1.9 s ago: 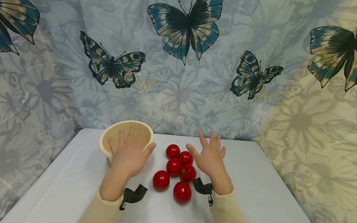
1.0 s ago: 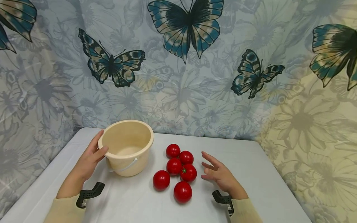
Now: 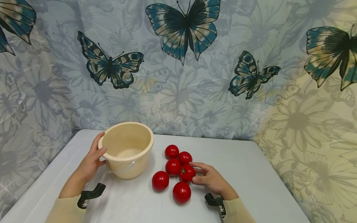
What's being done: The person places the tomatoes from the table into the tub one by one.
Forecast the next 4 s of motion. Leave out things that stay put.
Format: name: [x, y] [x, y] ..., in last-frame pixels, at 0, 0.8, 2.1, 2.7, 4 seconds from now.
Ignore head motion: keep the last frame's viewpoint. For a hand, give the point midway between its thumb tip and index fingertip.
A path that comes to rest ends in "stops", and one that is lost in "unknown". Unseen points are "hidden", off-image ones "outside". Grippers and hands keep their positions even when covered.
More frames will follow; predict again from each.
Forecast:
red tomato with green stem: [187, 173] [187, 173] [201, 165] [199, 156] [154, 144]
left hand: [108, 139] [115, 140] stops
right hand: [195, 171] [193, 170] [210, 162] [209, 153] [162, 140]

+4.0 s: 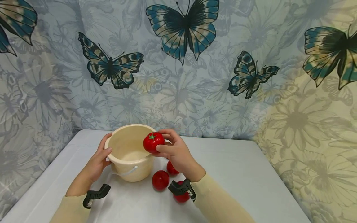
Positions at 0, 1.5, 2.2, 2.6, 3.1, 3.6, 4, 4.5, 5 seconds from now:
red tomato with green stem: [154, 143] [145, 141] [134, 160] [134, 160] hidden hidden hidden hidden hidden
right hand: [162, 139] [152, 137] [151, 139] [151, 140] [151, 140] [174, 139] [207, 152] [203, 168] [194, 180]

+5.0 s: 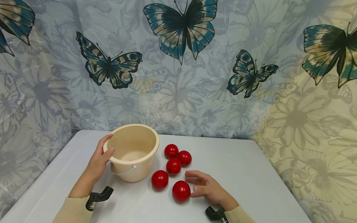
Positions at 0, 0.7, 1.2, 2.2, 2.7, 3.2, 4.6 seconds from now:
red tomato: [181, 191] [181, 191] [181, 193] [186, 185] [197, 172] [200, 155] [142, 141]
right hand: [193, 180] [185, 188] [185, 190] [193, 179] [207, 166] [212, 148] [150, 134]

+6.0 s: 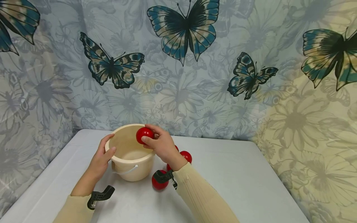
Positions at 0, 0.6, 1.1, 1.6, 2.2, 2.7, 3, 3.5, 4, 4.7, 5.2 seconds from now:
red tomato: [145, 136] [145, 155] stops
right hand: [147, 132] [148, 133] [147, 133] [172, 138] [210, 152] [214, 161] [214, 162] [210, 160] [203, 157] [193, 154] [189, 154]

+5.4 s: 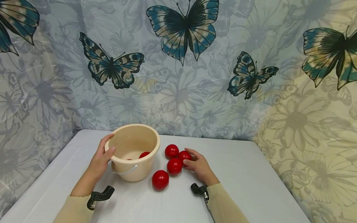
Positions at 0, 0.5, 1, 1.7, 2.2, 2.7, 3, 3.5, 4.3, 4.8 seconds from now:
red tomato: [185, 158] [185, 158] [188, 156] [193, 153] [196, 152] [200, 148] [202, 145] [195, 141] [168, 139] [143, 128]
right hand: [189, 155] [190, 156] [194, 153] [203, 150] [205, 149] [210, 146] [212, 143] [206, 137] [178, 134] [151, 124]

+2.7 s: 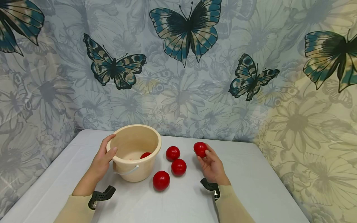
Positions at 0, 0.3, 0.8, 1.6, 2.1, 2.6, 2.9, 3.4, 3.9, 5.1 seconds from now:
red tomato: [201, 149] [203, 146] [197, 142] [171, 139] [145, 128] [139, 129] [138, 130] [135, 151] stops
right hand: [211, 147] [213, 144] [207, 138] [180, 135] [153, 124] [145, 126] [145, 127] [144, 128] [145, 128] [214, 153]

